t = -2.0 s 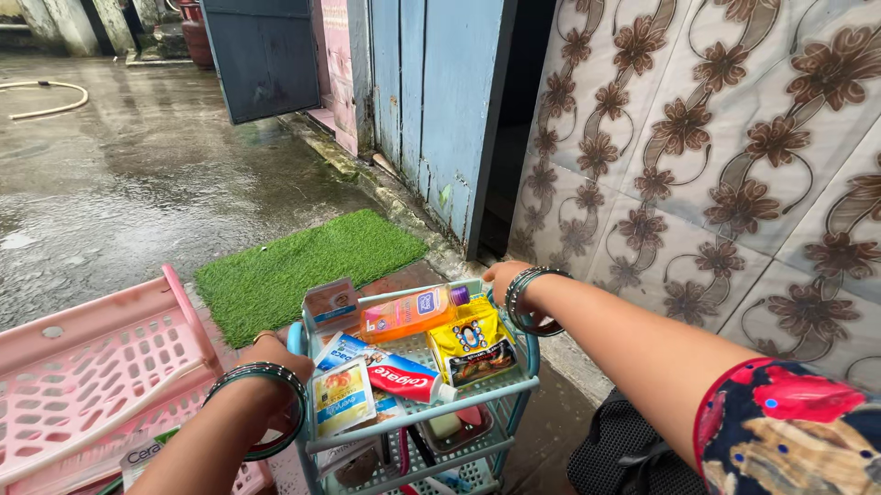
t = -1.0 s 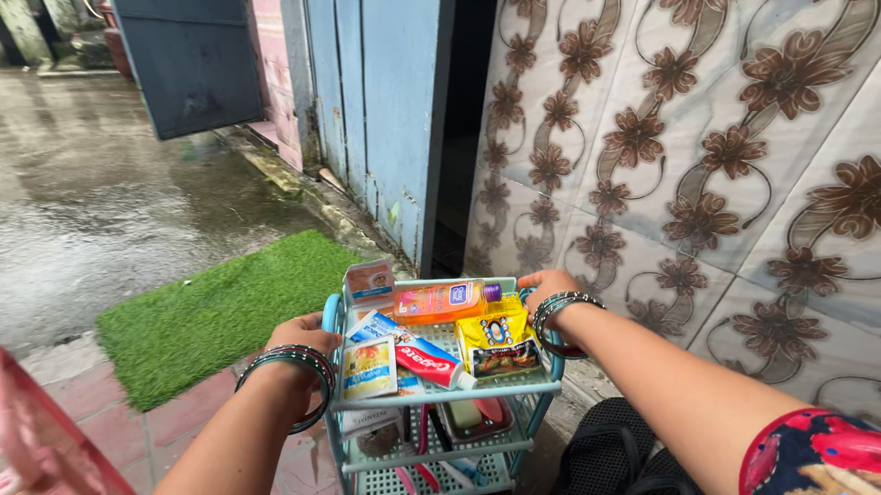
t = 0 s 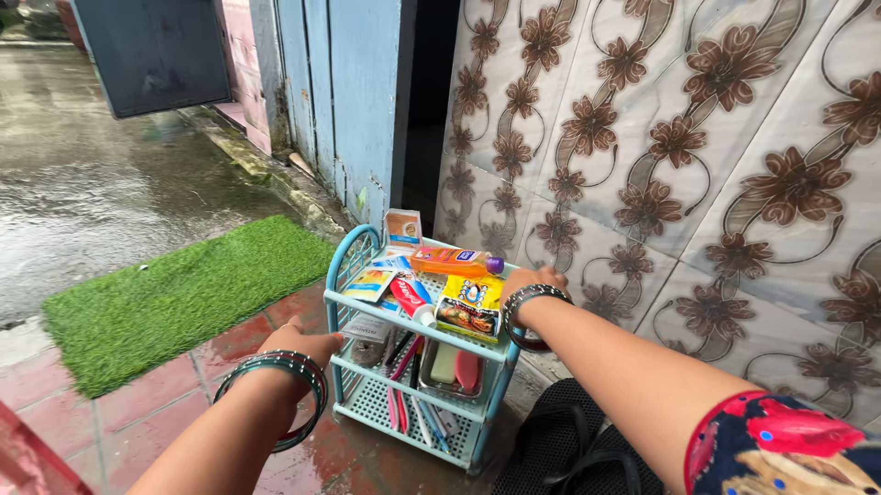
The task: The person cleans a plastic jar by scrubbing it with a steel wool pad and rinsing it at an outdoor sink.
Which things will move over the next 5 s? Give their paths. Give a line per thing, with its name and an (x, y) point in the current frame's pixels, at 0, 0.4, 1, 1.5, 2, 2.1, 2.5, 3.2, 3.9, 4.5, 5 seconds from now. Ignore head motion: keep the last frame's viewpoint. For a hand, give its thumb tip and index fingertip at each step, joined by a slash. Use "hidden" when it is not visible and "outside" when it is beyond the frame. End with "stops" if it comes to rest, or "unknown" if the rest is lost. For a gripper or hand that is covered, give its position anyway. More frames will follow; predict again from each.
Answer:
pink plastic tiered rack: (30, 461) (30, 461) (30, 461) (30, 461) (30, 461) outside outside (143, 443) (221, 399) (203, 403) (219, 398)
left hand: (338, 341)/(293, 322) (264, 359)/(215, 324) outside outside outside outside outside (120, 345)/(75, 341) (156, 343)/(69, 321) (150, 351)/(59, 289) (93, 359)/outside
right hand: (517, 305)/(522, 286) (435, 267)/(433, 245) (61, 324)/(112, 238) outside outside outside/(18, 333) (35, 356)/(49, 330) (326, 339)/(329, 329) (325, 346)/(331, 367) (285, 365)/(344, 342) (256, 321)/(288, 252)

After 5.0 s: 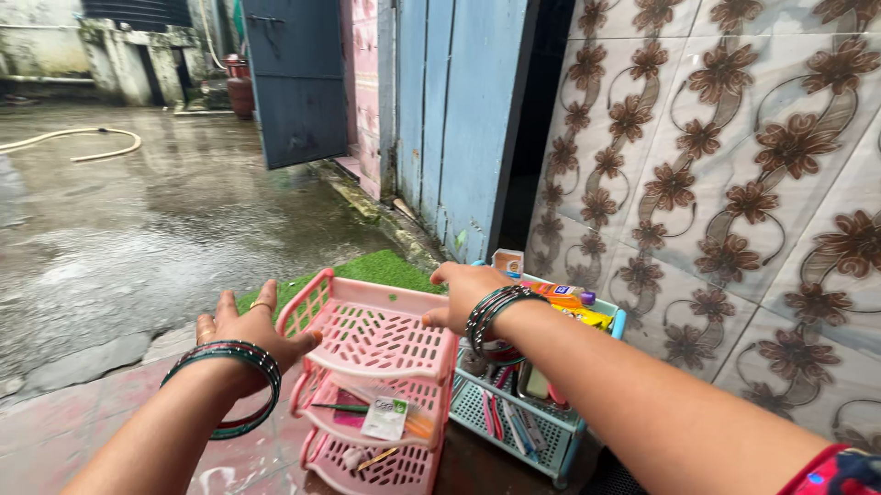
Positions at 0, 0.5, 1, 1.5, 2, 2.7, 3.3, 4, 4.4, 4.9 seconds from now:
left hand: (318, 341)/(269, 281) (257, 364)/(205, 290) (233, 373)/(193, 296) (197, 398)/(174, 305) (256, 389)/(252, 299) (236, 391)/(230, 301) (228, 395)/(225, 302) (190, 426)/(187, 336) (160, 494)/(115, 433) outside
right hand: (424, 323)/(439, 279) (416, 348)/(429, 300) (406, 344)/(415, 294) (403, 351)/(400, 302) (398, 362)/(392, 311) (394, 356)/(389, 305) (398, 360)/(394, 312) (389, 367)/(380, 323) (268, 435)/(259, 388) outside

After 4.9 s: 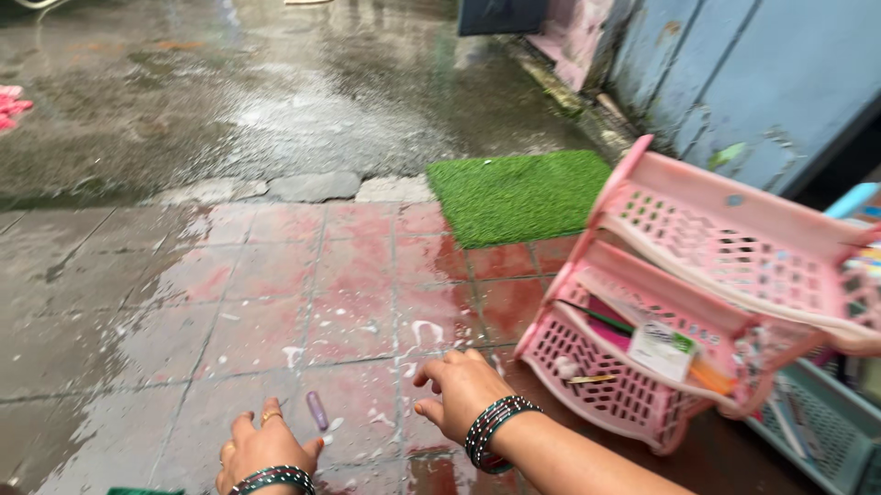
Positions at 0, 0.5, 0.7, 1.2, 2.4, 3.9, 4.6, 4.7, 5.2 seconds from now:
small purple tube: (317, 410) (317, 410) (317, 410) (313, 412) (531, 407) (593, 364) stops
left hand: (322, 444)/(268, 400) outside/(265, 395) outside/(255, 400) (277, 480)/(256, 420) (414, 373)/(409, 344) (455, 319)/(426, 171) (410, 335)/(399, 169) (392, 336)/(378, 169) (341, 340)/(320, 170)
right hand: (420, 410)/(421, 385) (355, 444)/(363, 424) (348, 431)/(357, 418) (310, 426)/(330, 406) (542, 425)/(547, 419) (814, 256)/(788, 230) (711, 236)/(685, 194) (686, 230)/(667, 186) (699, 233)/(675, 189)

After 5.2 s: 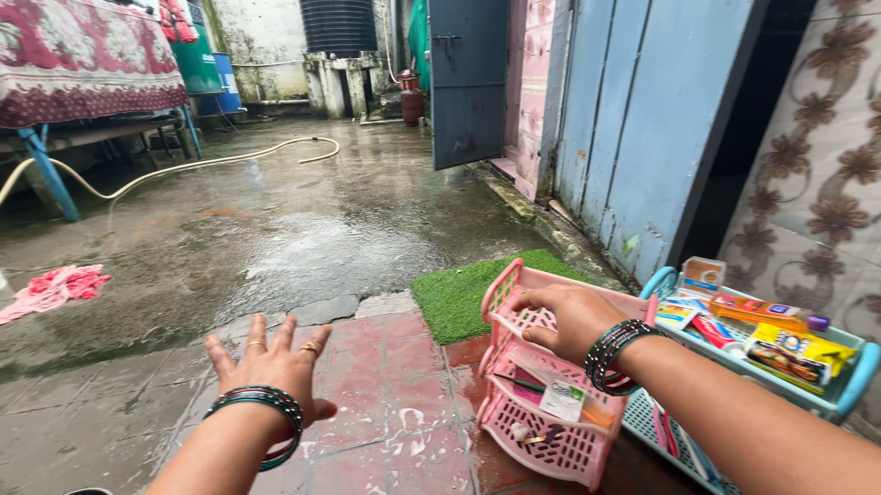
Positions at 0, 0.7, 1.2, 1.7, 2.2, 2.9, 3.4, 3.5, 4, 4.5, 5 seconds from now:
steel mug: (88, 491) outside (197, 451) (392, 398) (412, 382) (285, 414) (276, 430) (296, 424) (424, 422) (477, 448) (497, 484)
left hand: (336, 416)/(324, 327) outside/(143, 466) outside/(252, 458) (395, 452)/(409, 411) (367, 417)/(364, 355) outside outside outside outside/(358, 444) outside/(419, 440) outside/(385, 440)
right hand: (523, 335)/(512, 312) (415, 387)/(405, 363) (402, 400)/(392, 374) (461, 422)/(411, 402) (436, 408)/(435, 396) (314, 444)/(320, 439) (304, 458)/(312, 453) (321, 451)/(329, 447) (438, 449)/(448, 447) (489, 478)/(498, 475) outside

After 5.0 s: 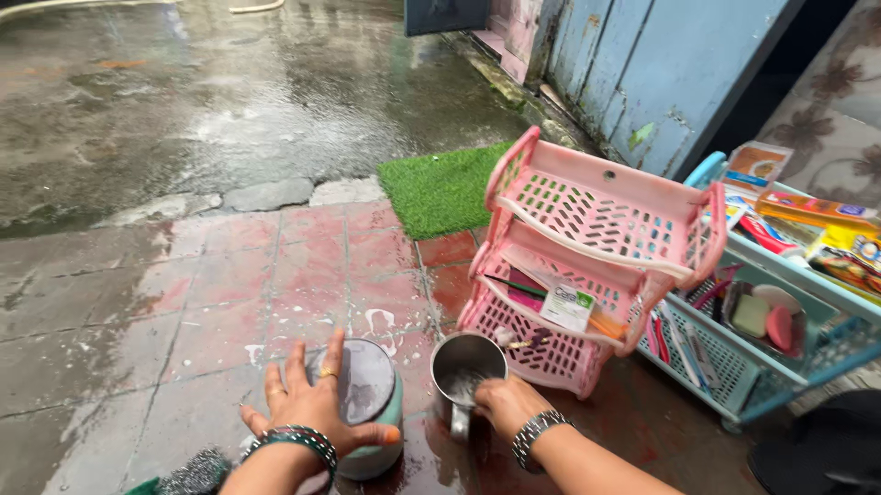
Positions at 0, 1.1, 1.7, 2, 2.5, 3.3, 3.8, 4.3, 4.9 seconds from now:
pale green plastic jar with lid: (358, 408) (326, 409) (327, 407) (318, 408) (301, 399) (307, 388) (319, 394) (328, 406) (355, 399)
steel wool with green scrub pad: (186, 477) (186, 477) (186, 477) (186, 477) (186, 477) (221, 448) (243, 341) (225, 365) (224, 348)
left hand: (398, 445)/(337, 334) (296, 493)/(248, 364) (319, 488)/(274, 364) (303, 487)/(256, 390) outside/(185, 410) (209, 476)/(204, 435) (272, 344)/(247, 330) (231, 350)/(237, 347) (245, 365)/(241, 325)
right hand: (479, 414)/(487, 407) (311, 450)/(296, 343) (306, 449)/(302, 341) (292, 446)/(300, 338) (264, 435)/(284, 328) (267, 420)/(283, 319) (284, 433)/(300, 327) (331, 467)/(289, 368) (343, 442)/(329, 344)

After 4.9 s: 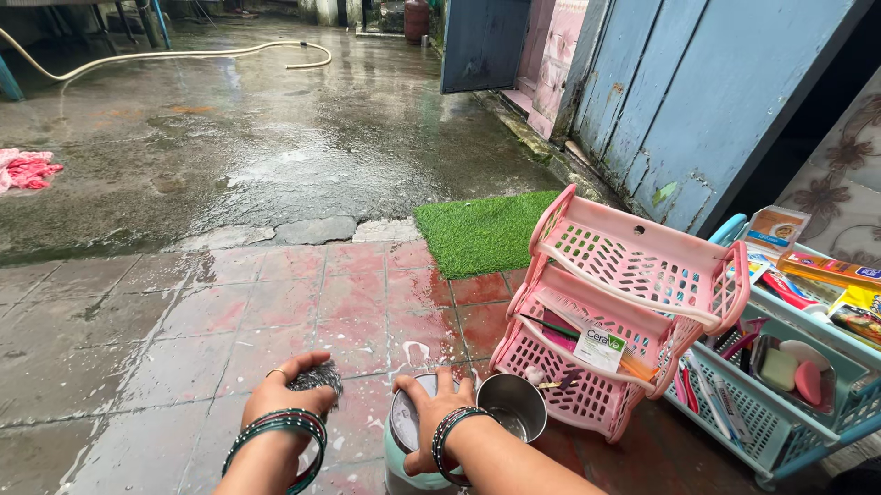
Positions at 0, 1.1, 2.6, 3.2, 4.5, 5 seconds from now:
pale green plastic jar with lid: (420, 437) (410, 389) (354, 56) outside outside outside
steel wool with green scrub pad: (314, 381) (324, 324) outside hidden outside outside
left hand: (330, 398)/(325, 362) (340, 365)/(299, 325) outside outside outside outside
right hand: (413, 477)/(397, 383) (389, 414)/(396, 335) (344, 71)/(352, 26) outside outside outside

